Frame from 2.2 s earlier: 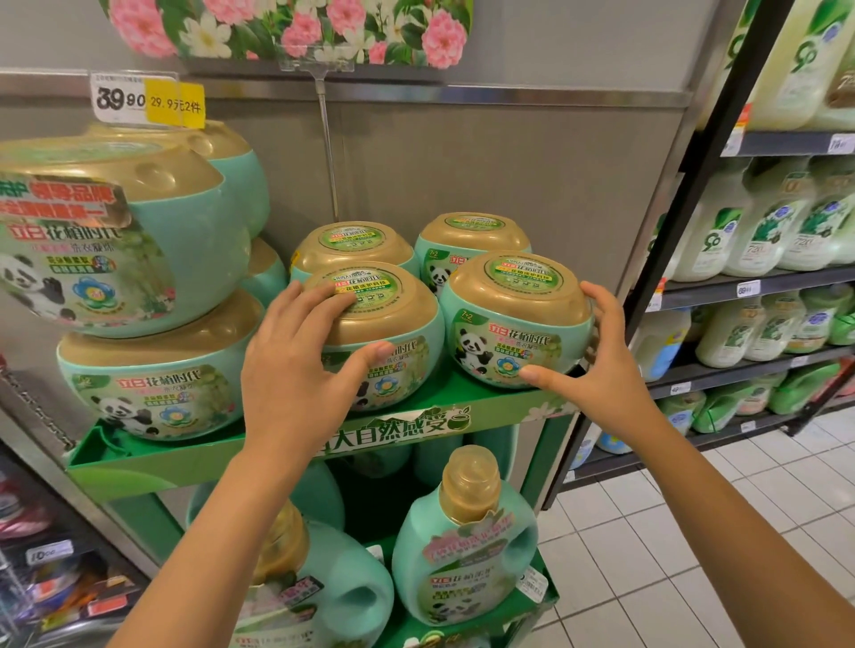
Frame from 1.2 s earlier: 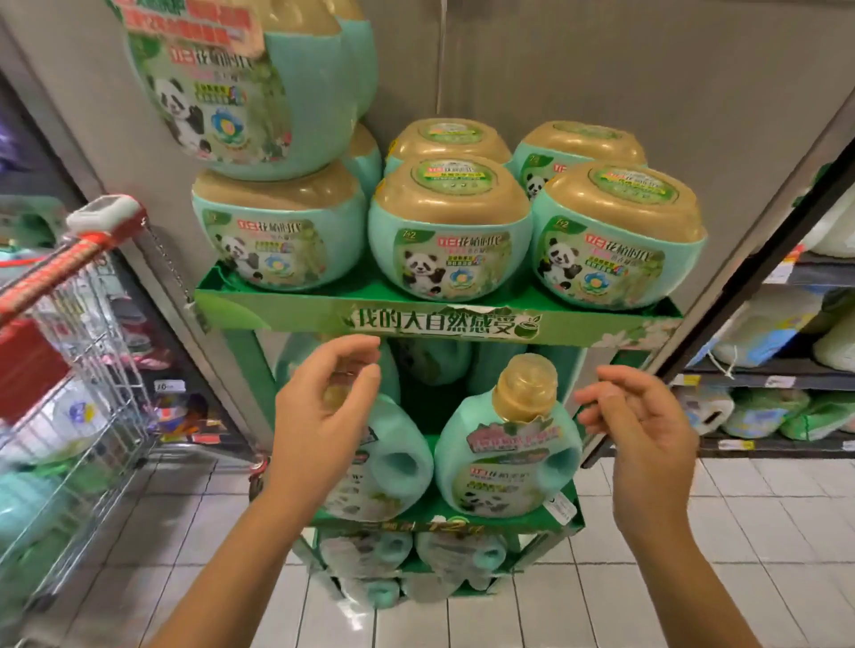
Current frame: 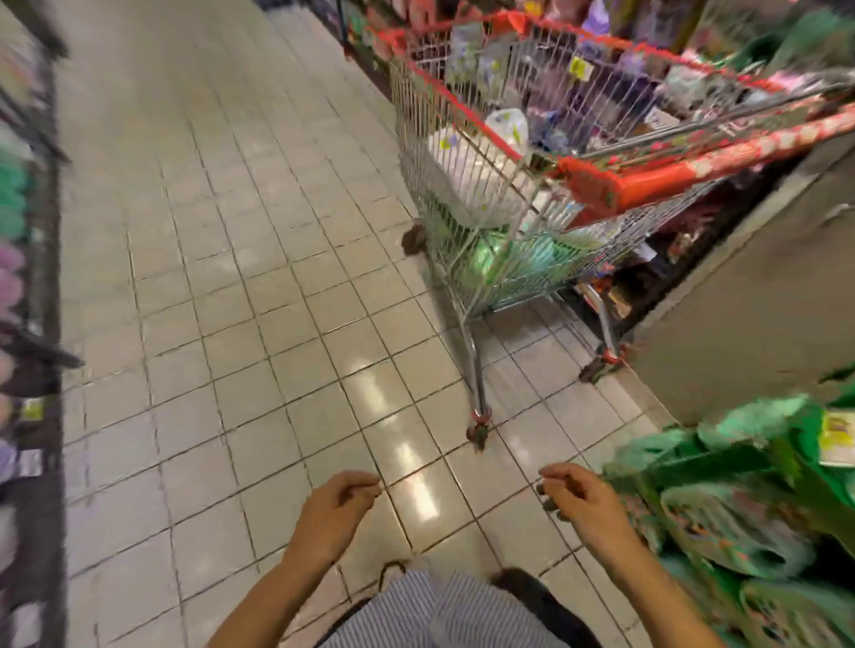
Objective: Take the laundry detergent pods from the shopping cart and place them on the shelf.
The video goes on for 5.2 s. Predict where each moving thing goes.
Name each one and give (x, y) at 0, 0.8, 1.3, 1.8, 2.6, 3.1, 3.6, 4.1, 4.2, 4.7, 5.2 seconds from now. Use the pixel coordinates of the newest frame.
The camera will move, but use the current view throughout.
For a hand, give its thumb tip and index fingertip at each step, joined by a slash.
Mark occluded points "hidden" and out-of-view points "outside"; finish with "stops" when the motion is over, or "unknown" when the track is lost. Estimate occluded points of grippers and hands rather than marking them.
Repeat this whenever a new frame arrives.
teal panda detergent pod tub with gold lid: hidden (528, 243) (528, 243) (528, 243) (527, 237) (530, 229) (573, 156) (593, 37) (594, 31) (585, 27) outside
left hand: (374, 488)/(383, 481) (305, 252)/(312, 244) (389, 46)/(395, 37) (532, 80)/(540, 80) (530, 230)/(528, 232) (534, 217)/(535, 225) (568, 142)/(564, 157) (578, 36)/(596, 50) (570, 35)/(596, 41) (580, 11)/(601, 24) outside
right hand: (546, 488)/(538, 482) (388, 211)/(378, 198) (460, 38)/(457, 19) (581, 120)/(585, 119) (533, 237)/(549, 261) (531, 229)/(551, 248) (570, 166)/(603, 175) (616, 28)/(636, 71) (619, 18)/(635, 64) (601, 40)/(635, 51) outside

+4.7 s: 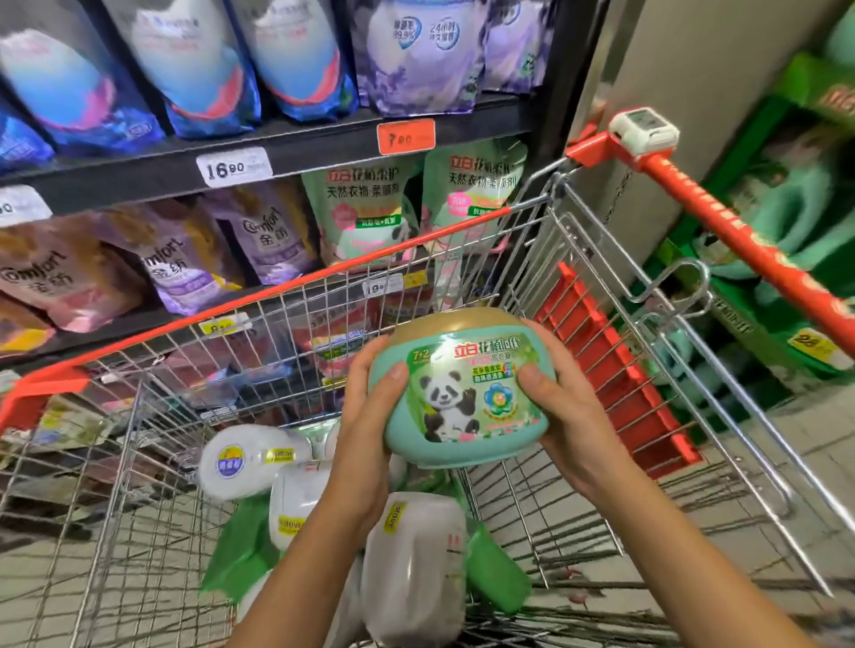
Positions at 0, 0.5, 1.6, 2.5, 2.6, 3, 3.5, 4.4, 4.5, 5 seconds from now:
teal panda detergent pod tub with gold lid: (464, 389) (803, 602) hidden outside outside outside outside outside outside outside
left hand: (407, 375)/(402, 340) (691, 481)/(681, 407) unknown
right hand: (514, 380)/(509, 330) outside unknown

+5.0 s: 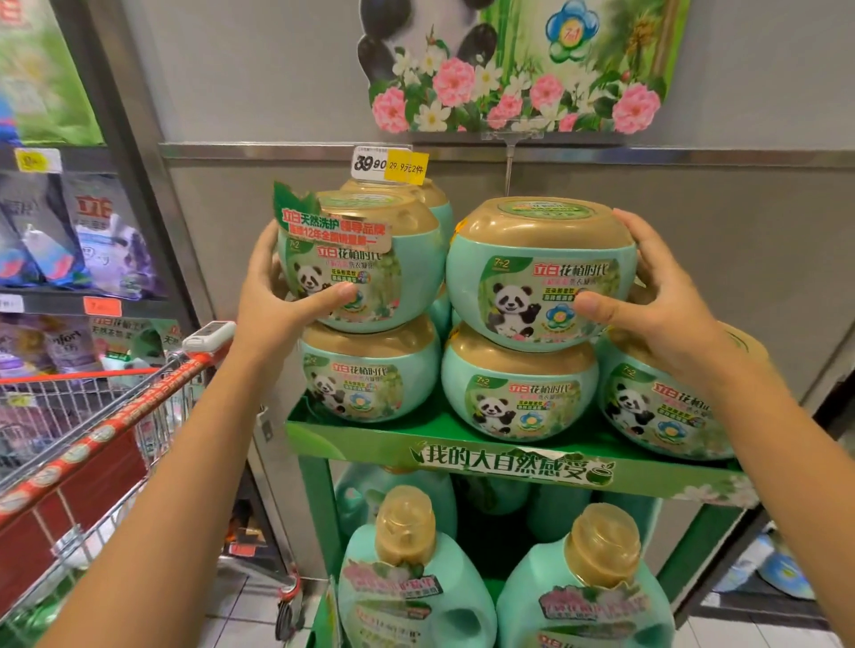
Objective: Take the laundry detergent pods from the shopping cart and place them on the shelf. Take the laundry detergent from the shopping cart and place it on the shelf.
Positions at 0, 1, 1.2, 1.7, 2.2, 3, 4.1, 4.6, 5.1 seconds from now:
wire shopping cart with red trim: (100, 488) (100, 488) (100, 488) (100, 488) (100, 488) outside outside outside outside
left hand: (356, 292)/(302, 222) (288, 312)/(252, 279) (219, 400)/(217, 375) outside outside outside outside outside outside
right hand: (576, 304)/(604, 213) (576, 272)/(621, 208) (440, 373)/(434, 343) outside (84, 452)/(78, 435) (73, 407)/(113, 424) outside outside outside

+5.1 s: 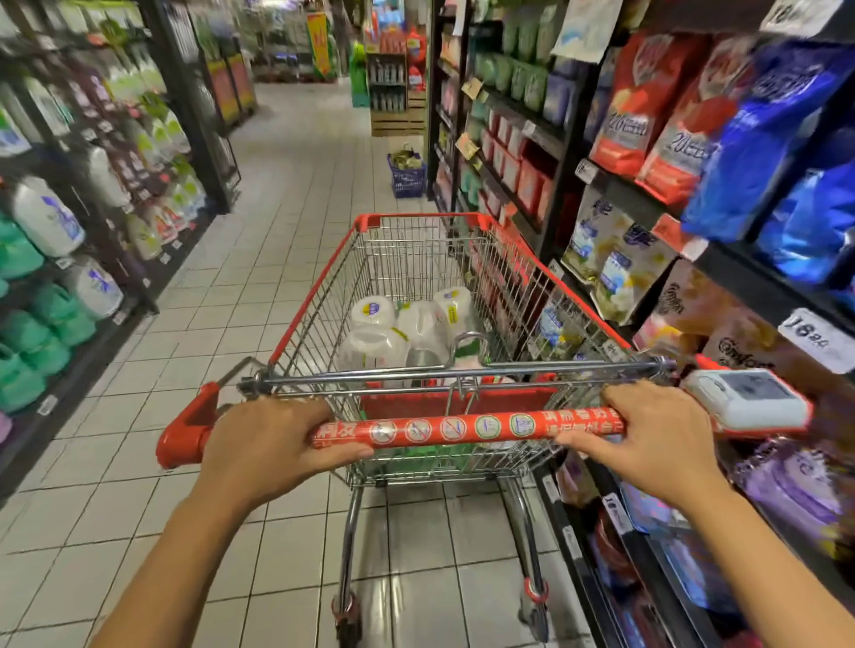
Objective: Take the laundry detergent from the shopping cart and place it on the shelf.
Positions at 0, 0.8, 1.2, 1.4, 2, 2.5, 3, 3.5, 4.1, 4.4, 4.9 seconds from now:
wire shopping cart with red trim: (434, 347) (406, 260) (403, 253) (403, 253) (418, 267) stops
white Fresh HY detergent tub: (374, 351) (374, 351) (374, 351) (374, 351) (374, 351) (374, 351) (374, 351) (370, 311) (382, 290) (407, 244) (417, 186)
left hand: (367, 451)/(311, 443) (365, 236)/(333, 249) (360, 212)/(334, 227) (359, 209)/(336, 227) (251, 162)/(256, 164) (280, 159)/(282, 156) (367, 203)/(371, 203) (357, 251)/(380, 253) (365, 210)/(387, 220) (368, 171)/(386, 182) (365, 122)/(381, 133)
right hand: (561, 420)/(622, 428) (462, 229)/(497, 237) (450, 210)/(481, 220) (451, 194)/(471, 215) (377, 153)/(372, 151) (353, 174)/(351, 173) (384, 222)/(381, 221) (381, 251)/(374, 258) (388, 228)/(390, 236) (385, 178)/(401, 191) (382, 122)/(399, 135)

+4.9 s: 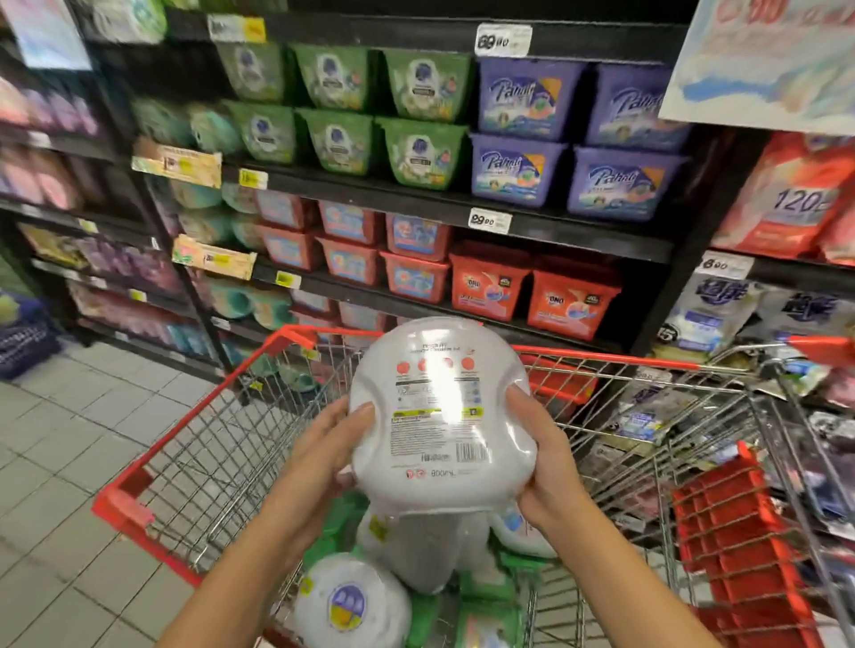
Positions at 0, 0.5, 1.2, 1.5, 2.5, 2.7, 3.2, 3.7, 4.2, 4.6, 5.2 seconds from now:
white Fresh HY detergent tub: (442, 415) (176, 411) outside outside (56, 15) outside outside outside outside outside outside
left hand: (373, 420)/(367, 396) (84, 465)/(178, 376) outside outside (23, 15)/(55, 3) outside outside outside outside outside outside
right hand: (496, 398)/(476, 380) (255, 383)/(235, 345) outside (18, 218)/(52, 228) (75, 13)/(118, 11) outside outside outside outside outside outside

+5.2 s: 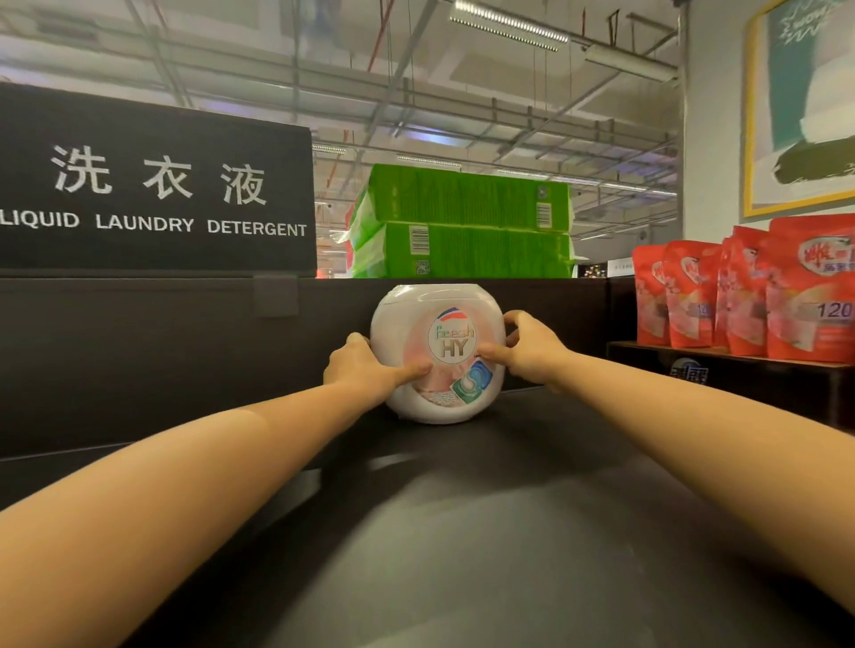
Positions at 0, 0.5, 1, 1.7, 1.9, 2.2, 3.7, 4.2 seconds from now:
left hand: (428, 366)/(373, 351) (421, 347)/(417, 343) unknown
right hand: (477, 348)/(500, 320) (551, 348)/(545, 355) unknown

